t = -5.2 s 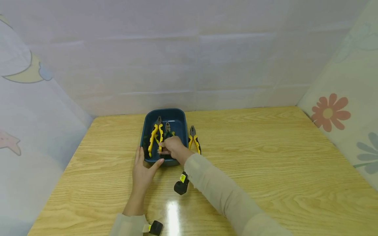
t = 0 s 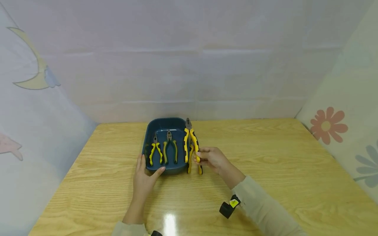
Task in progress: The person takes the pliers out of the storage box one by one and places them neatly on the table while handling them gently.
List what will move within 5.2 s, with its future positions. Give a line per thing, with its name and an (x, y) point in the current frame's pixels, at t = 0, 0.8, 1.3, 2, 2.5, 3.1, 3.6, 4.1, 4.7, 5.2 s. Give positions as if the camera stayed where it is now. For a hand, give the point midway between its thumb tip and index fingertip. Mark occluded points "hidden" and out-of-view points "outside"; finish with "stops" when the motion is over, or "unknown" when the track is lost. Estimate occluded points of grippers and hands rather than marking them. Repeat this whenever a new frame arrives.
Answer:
large yellow and black pliers: (190, 138) (198, 141) (202, 144) (207, 146) (211, 148) (213, 150) (213, 151) stops
right hand: (199, 153) (208, 156) (212, 159) (219, 161) (222, 163) (223, 164) (223, 165) (222, 165) stops

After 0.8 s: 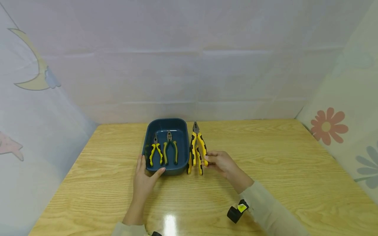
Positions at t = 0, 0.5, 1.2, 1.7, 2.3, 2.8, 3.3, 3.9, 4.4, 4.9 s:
large yellow and black pliers: (198, 142) (202, 144) (207, 146) (211, 149) (213, 151) (213, 152) stops
right hand: (208, 157) (212, 160) (219, 161) (222, 164) (224, 165) (223, 166) (222, 166) (222, 167) (222, 169) (223, 171)

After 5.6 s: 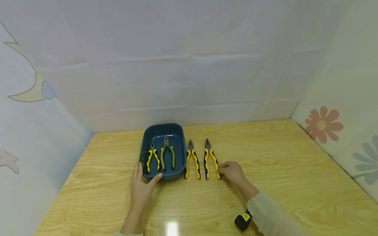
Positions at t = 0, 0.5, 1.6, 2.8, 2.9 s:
right hand: (222, 170) (218, 163) (199, 155) (183, 154) (182, 154)

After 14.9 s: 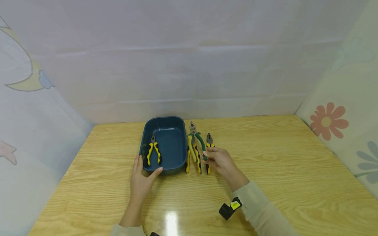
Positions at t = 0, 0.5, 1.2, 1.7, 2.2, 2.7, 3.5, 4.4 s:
green and yellow pliers: (196, 140) (199, 141) (204, 143) (208, 145) (213, 145) (217, 146) (222, 147) (227, 150)
right hand: (209, 150) (211, 151) (217, 154) (220, 156) (223, 157) (227, 159) (234, 159) (239, 160)

